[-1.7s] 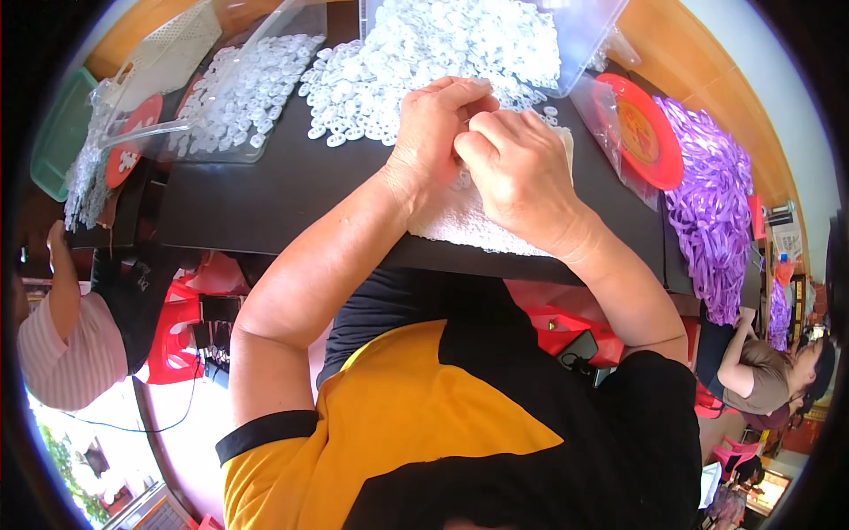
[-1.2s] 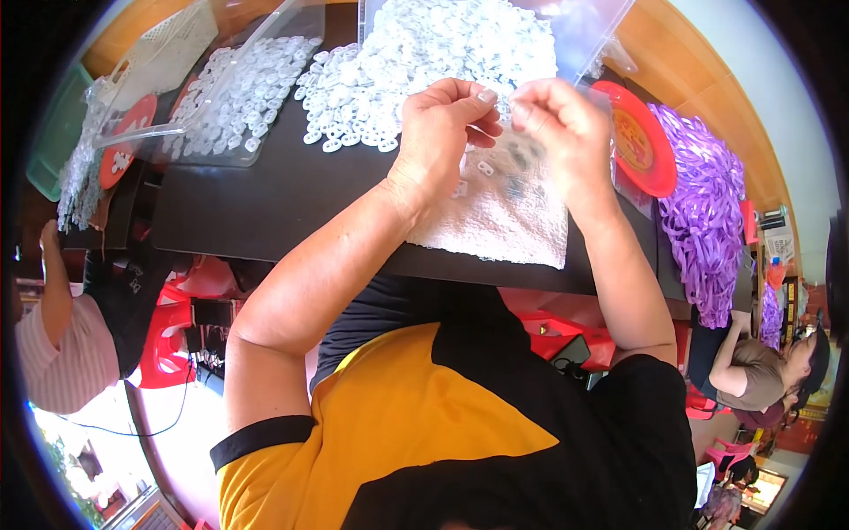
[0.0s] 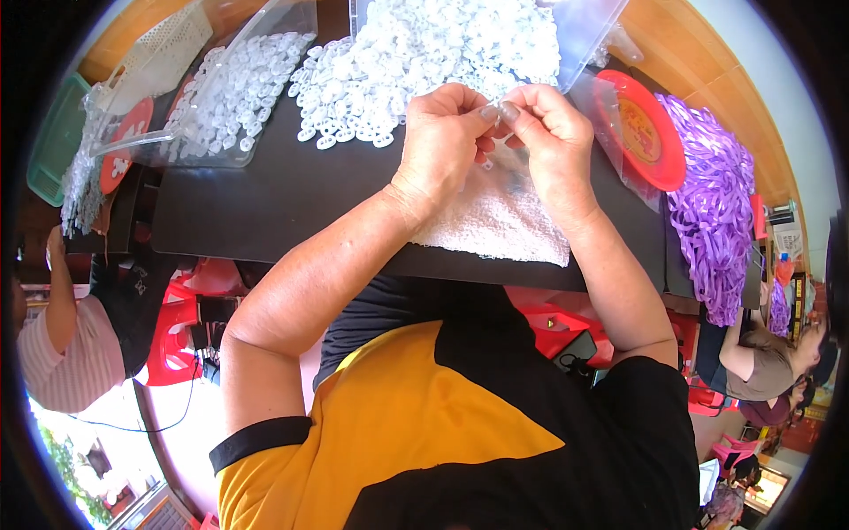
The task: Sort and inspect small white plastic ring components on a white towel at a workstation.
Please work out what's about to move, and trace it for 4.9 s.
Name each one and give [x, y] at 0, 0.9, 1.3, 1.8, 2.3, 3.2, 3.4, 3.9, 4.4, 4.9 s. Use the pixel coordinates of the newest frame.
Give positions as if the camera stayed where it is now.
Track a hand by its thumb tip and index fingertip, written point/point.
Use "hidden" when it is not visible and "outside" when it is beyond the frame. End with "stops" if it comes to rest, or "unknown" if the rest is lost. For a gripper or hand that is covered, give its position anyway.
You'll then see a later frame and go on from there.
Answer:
small white plastic ring: hidden hidden hidden hidden hidden hidden hidden hidden [475, 43] [547, 147]
left hand: [493, 108]/[495, 117] [502, 111]/[500, 116] [491, 112]/[488, 120] [495, 107]/[490, 114] [493, 111]/[492, 121] [498, 110]/[496, 118] [494, 112]/[494, 120] [520, 129]/[517, 132] [508, 127]/[509, 127] [493, 105]/[492, 113]
right hand: [506, 108]/[504, 110] [516, 105]/[519, 99] [511, 114]/[506, 110] [516, 99]/[515, 102] [506, 113]/[504, 113] [516, 105]/[514, 102] [505, 111]/[504, 110] [478, 54]/[476, 46] [482, 47]/[481, 39] [572, 144]/[568, 137]

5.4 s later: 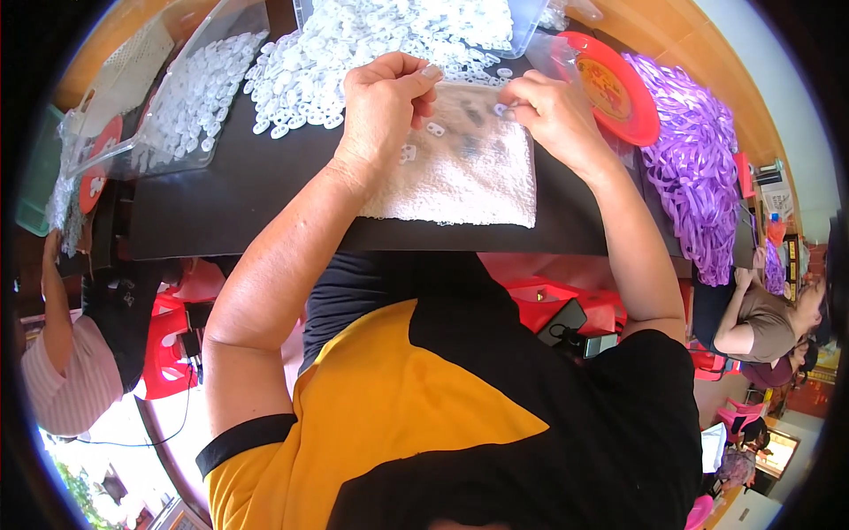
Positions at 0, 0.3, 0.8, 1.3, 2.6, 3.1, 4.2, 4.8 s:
small white plastic ring: [501, 109] [501, 109] [504, 114] [503, 126] [503, 126] [500, 127] [482, 55] [459, 69]
left hand: [435, 73]/[436, 79] [440, 75]/[443, 81] [441, 75]/[444, 82] [447, 76]/[447, 84] [447, 79]/[449, 88] [448, 81]/[451, 88] [452, 77]/[450, 90] [455, 78]/[457, 91]
right hand: [518, 107]/[510, 104] [534, 118]/[527, 114] [522, 110]/[513, 104] [526, 127]/[515, 121] [518, 127]/[510, 121] [517, 127]/[508, 120] [488, 57]/[485, 53] [475, 71]/[474, 69]

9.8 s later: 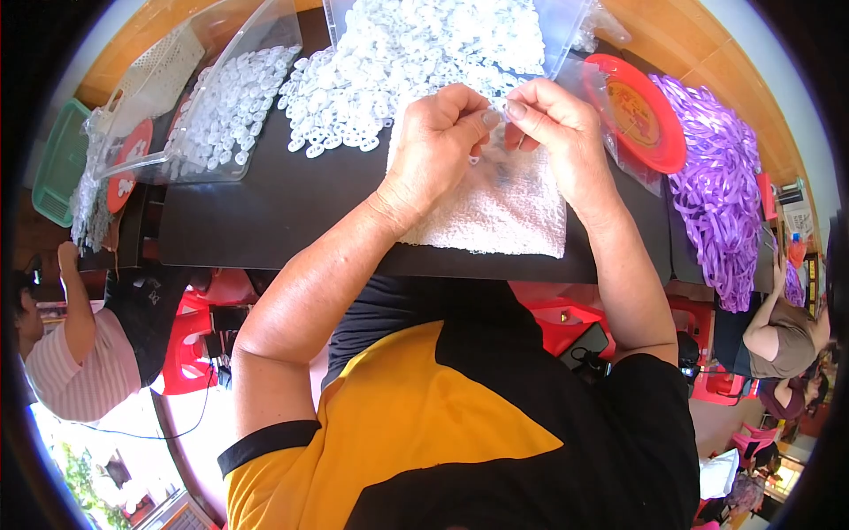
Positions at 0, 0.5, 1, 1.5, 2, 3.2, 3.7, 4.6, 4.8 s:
small white plastic ring: [503, 107] [491, 111] [585, 151] [585, 160] [582, 167] [507, 140] hidden hidden hidden
left hand: [494, 115]/[490, 120] [489, 115]/[487, 125] [494, 108]/[497, 107] [502, 124]/[507, 121] [508, 142]/[511, 141] [509, 155]/[508, 139] [165, 50]/[158, 37] [456, 116]/[458, 107] [469, 104]/[472, 99]
right hand: [512, 105]/[505, 110] [498, 112]/[496, 118] [586, 149]/[595, 149] [592, 163]/[599, 162] [596, 173]/[594, 169] [519, 134]/[520, 154] [539, 113]/[532, 132] [532, 117]/[530, 131] [529, 121]/[530, 128]

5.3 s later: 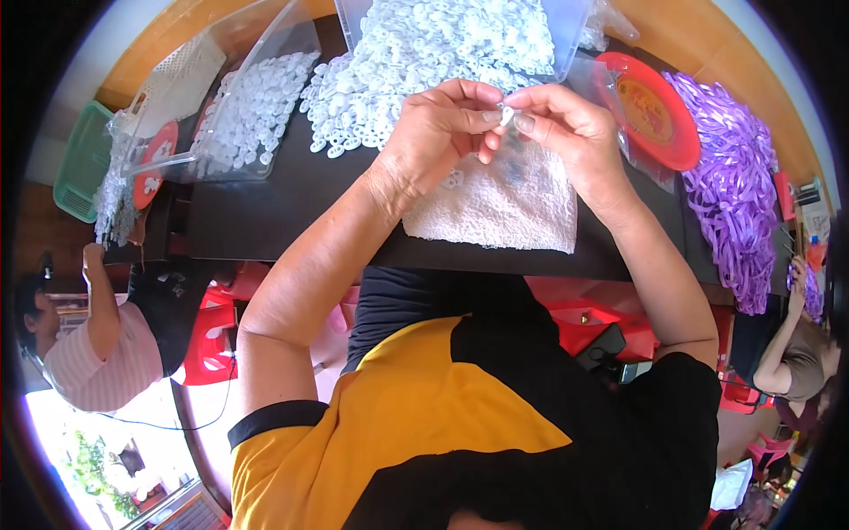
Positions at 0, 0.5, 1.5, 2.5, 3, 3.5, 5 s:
small white plastic ring: [507, 117] [493, 108] [499, 108] [557, 156] [555, 160] [566, 150] [537, 135]
left hand: [491, 110]/[497, 100] [482, 108]/[492, 106] [479, 101]/[489, 112] [471, 102]/[477, 106] [471, 103]/[478, 105] [475, 104]/[480, 106] [478, 103]/[482, 110]
right hand: [520, 120]/[513, 106] [501, 108]/[496, 101] [512, 118]/[503, 102] [568, 149]/[561, 145] [566, 157]/[561, 152] [576, 147]/[567, 145] [545, 133]/[544, 132]

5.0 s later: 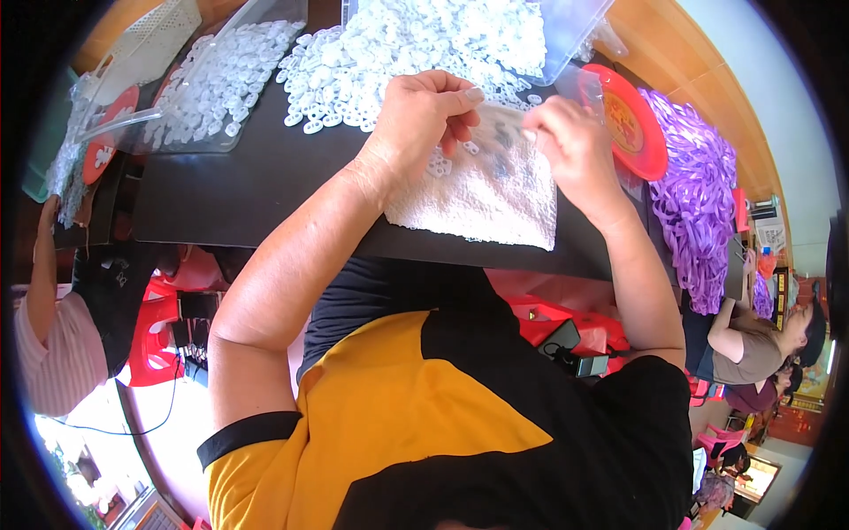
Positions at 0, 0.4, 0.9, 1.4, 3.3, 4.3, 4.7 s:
small white plastic ring: [529, 134] [486, 86] [497, 91] [495, 95] [477, 108] hidden hidden
left hand: [478, 94]/[479, 101] [480, 85]/[481, 96] [482, 89]/[484, 97] [482, 92]/[483, 100] [474, 105]/[474, 115] [425, 58]/[426, 66] [427, 59]/[431, 69]
right hand: [537, 132]/[536, 132] [499, 83]/[496, 82] [507, 90]/[510, 86] [506, 95]/[513, 92] [495, 109]/[488, 102] [459, 51]/[447, 43] [468, 45]/[467, 44]

